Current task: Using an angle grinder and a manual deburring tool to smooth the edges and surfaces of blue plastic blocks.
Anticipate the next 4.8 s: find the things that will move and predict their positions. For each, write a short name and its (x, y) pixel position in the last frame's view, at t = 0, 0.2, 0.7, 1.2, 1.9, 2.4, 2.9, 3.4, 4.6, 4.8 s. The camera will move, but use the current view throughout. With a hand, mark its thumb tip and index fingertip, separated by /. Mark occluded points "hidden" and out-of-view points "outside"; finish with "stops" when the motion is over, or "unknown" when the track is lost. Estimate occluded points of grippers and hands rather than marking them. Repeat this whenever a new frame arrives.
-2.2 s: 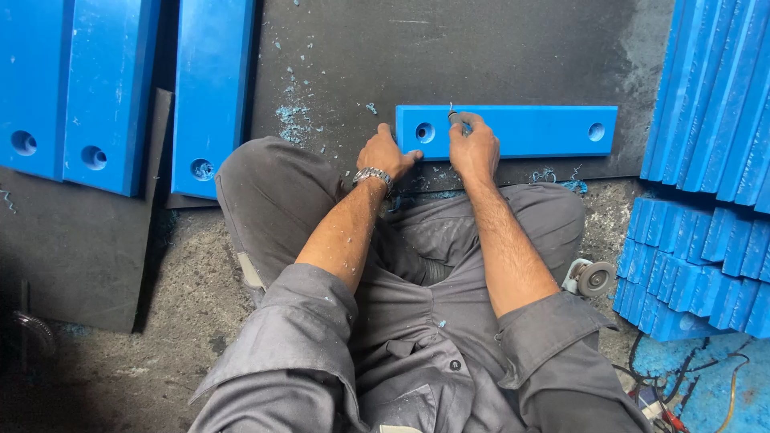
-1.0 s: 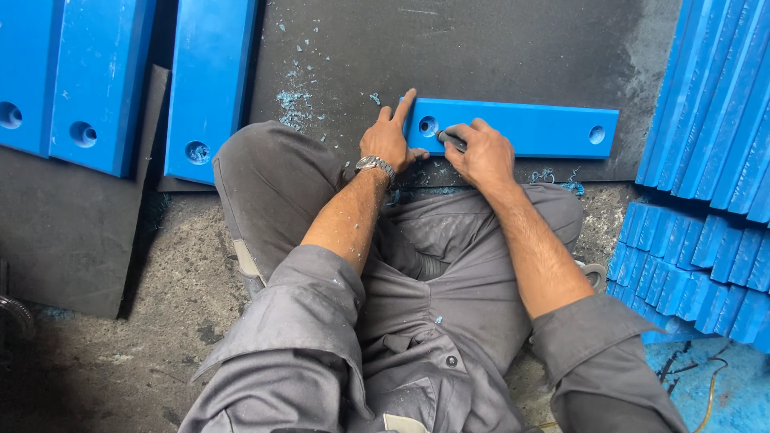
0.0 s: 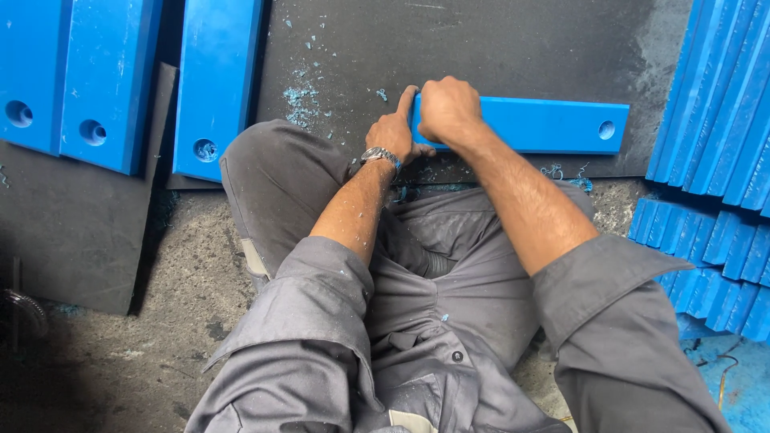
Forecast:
blue plastic block with two holes: (520, 125) (523, 124) (478, 132) (422, 111) (428, 110) (429, 108) (432, 106) (268, 35) (63, 37) (69, 22)
manual deburring tool: hidden hidden (541, 159) (554, 130) (556, 128) (558, 127) (587, 160) (566, 174) (557, 173) (559, 170)
left hand: (433, 158)/(412, 84) (435, 157)/(414, 83) (398, 115)/(400, 87) (430, 150)/(442, 81) (437, 149)/(449, 78) (435, 147)/(448, 74) (408, 143)/(436, 71) (302, 93)/(253, 34) (134, 151)/(33, 140) (125, 145)/(23, 120)
right hand: (435, 136)/(437, 115) (454, 113)/(467, 102) (545, 167)/(544, 162) (542, 138)/(548, 125) (523, 139)/(531, 136) (543, 134)/(555, 128) (580, 161)/(581, 159) (560, 171)/(569, 167) stops

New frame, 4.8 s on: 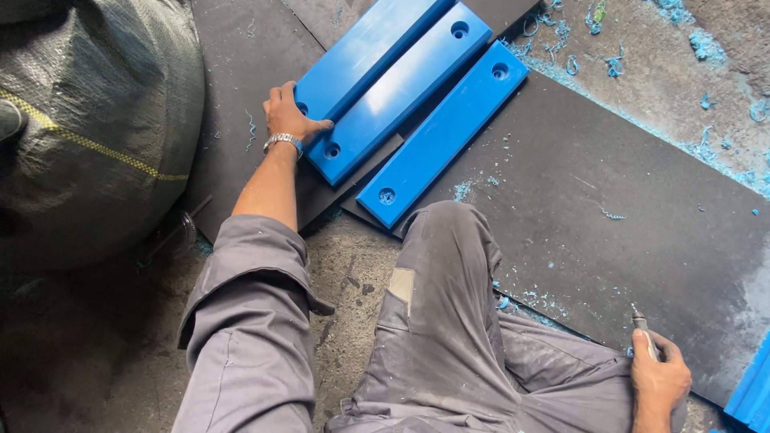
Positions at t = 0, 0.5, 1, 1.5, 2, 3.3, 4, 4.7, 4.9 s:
blue plastic block with two holes: (365, 51) (369, 45) (363, 46) (617, 76) stops
manual deburring tool: (644, 332) (648, 331) (645, 326) (587, 289) (573, 245) (571, 260) stops
blue plastic block with two holes: hidden hidden hidden hidden hidden outside outside (641, 248) (616, 236)
left hand: (330, 127)/(292, 82) (325, 132)/(294, 80) (319, 129)/(289, 76) (587, 207)/(593, 178) (589, 254)/(588, 241) outside outside (560, 158)/(558, 137) (543, 162)/(534, 146)
right hand: (639, 333)/(650, 339) (642, 334)/(653, 337) (642, 329)/(654, 332) (585, 294)/(592, 284) (584, 254)/(598, 243) outside outside (682, 274)/(654, 270) (651, 251)/(628, 253)

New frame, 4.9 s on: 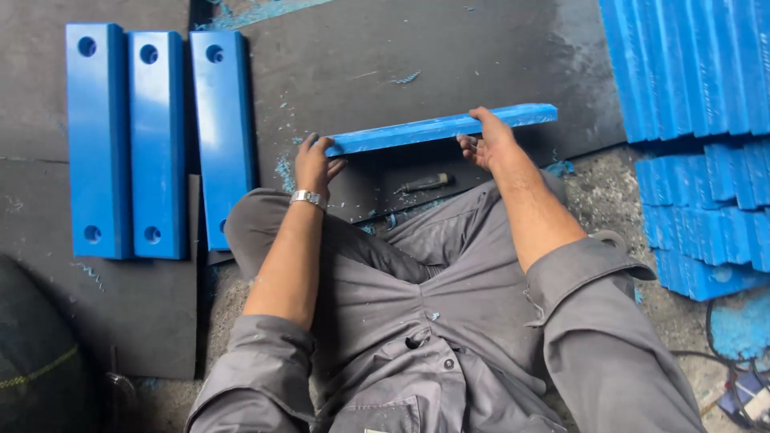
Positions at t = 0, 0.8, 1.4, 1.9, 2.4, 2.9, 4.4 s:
blue plastic block with two holes: (439, 129) (422, 119) (423, 118) (414, 121) (404, 113) stops
angle grinder: (609, 244) (580, 282) (579, 265) (621, 187) (627, 161) (583, 140) (534, 136)
left hand: (329, 141)/(318, 132) (340, 132)/(310, 116) (395, 149)/(384, 105) (399, 135)/(390, 116) (390, 130)/(382, 110) (390, 126)/(386, 105) (397, 127)/(391, 106)
right hand: (474, 111)/(465, 127) (562, 311)/(602, 326) (562, 284)/(592, 284) (607, 212)/(590, 200) (604, 175)/(611, 165) (559, 154)/(575, 144) (516, 152)/(537, 138)

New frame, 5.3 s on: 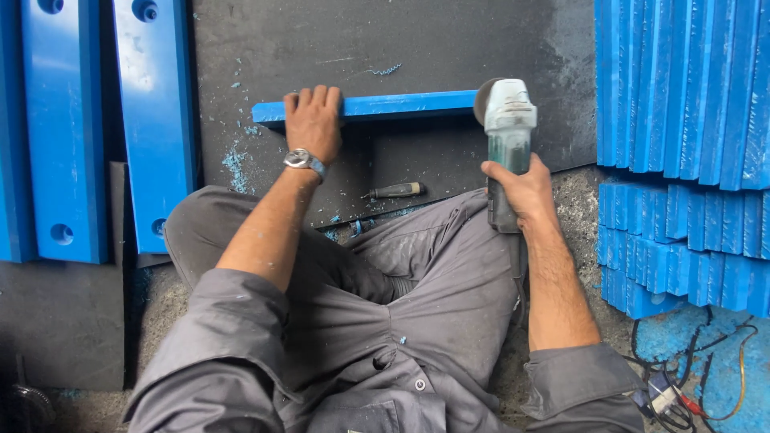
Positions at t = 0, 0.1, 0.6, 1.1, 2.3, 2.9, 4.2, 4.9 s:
blue plastic block with two holes: (383, 107) (385, 110) (395, 107) (394, 110) (449, 112) (450, 108) (449, 102) (449, 100)
angle grinder: (508, 150) (512, 157) (454, 156) (412, 154) (477, 169) (424, 170) (393, 168) (370, 175)
left hand: (328, 111)/(334, 99) (308, 118)/(314, 104) (309, 115)/(320, 100) (309, 116)/(320, 98) (333, 145)/(333, 122) (330, 147)/(332, 116) (328, 142)/(331, 111) (331, 138)/(331, 113)
right hand: (485, 166)/(501, 159) (490, 171)/(504, 162) (435, 176)/(457, 165) (397, 176)/(417, 161) (456, 192)/(472, 174) (408, 200)/(431, 166) (374, 204)/(398, 166) (357, 204)/(379, 170)

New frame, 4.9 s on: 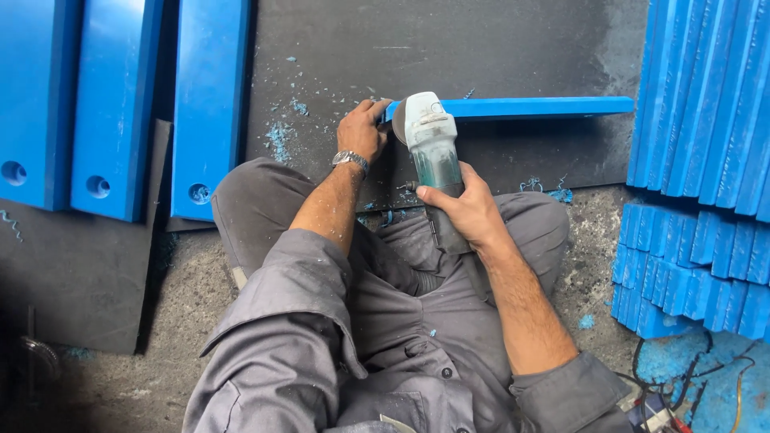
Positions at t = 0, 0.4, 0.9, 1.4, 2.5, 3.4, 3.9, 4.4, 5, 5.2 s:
blue plastic block with two holes: (508, 108) (512, 116) (500, 117) (417, 122) (415, 102) (489, 131) (532, 173) (535, 188) (527, 188) (526, 186)
angle grinder: (436, 166) (564, 165) (593, 194) (491, 193) (629, 268) (619, 297) (628, 313) (631, 332) (585, 320) (563, 324)
left hand: (384, 127)/(390, 102) (389, 128)/(394, 102) (391, 127)/(400, 108) (377, 133)/(381, 113) (454, 109)/(466, 87) (453, 149)/(480, 116) (511, 182)/(531, 155) (519, 217)/(538, 196) (521, 219)/(541, 202) (526, 223)/(541, 203)
right hand: (422, 191)/(441, 163) (548, 169)/(551, 167) (579, 202)/(574, 196) (481, 209)/(488, 189) (635, 278)/(611, 256) (590, 327)/(587, 281) (591, 343)/(603, 292) (586, 356)/(599, 316) (547, 353)/(556, 325) (530, 359)/(558, 312)

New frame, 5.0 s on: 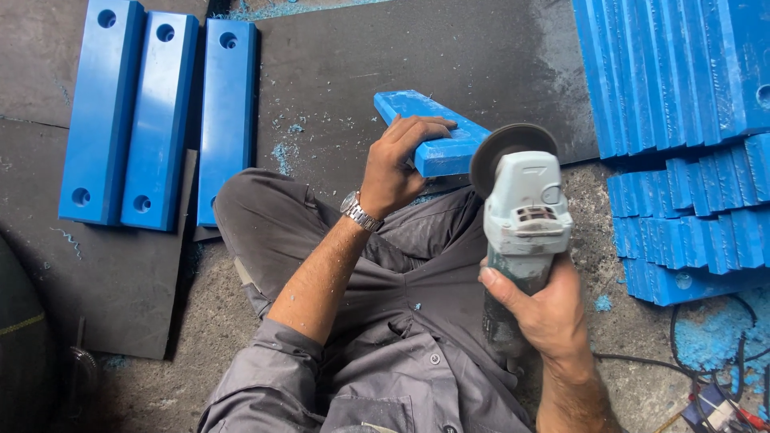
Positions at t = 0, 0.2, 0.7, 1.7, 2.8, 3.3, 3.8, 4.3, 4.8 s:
blue plastic block with two holes: (436, 127) (433, 126) (438, 127) (442, 134) (301, 78) (264, 117) (274, 115) (292, 109) (402, 118)
angle grinder: (521, 241) (497, 244) (489, 244) (480, 299) (564, 265) (537, 255) (521, 234) (528, 242) (546, 219)
left hand: (443, 159)/(446, 134) (447, 161)/(447, 135) (455, 163)/(454, 138) (465, 197)/(458, 161) (214, 90)/(196, 56) (177, 156)/(156, 133) (192, 155)/(168, 126) (196, 138)/(188, 110) (321, 143)/(314, 119)
right hand: (490, 276)/(500, 254) (471, 280)/(495, 237) (469, 283)/(492, 240) (472, 352)/(484, 278) (558, 277)/(545, 260) (528, 266)/(517, 259) (511, 239)/(505, 230) (515, 250)/(511, 237) (527, 233)/(529, 217)

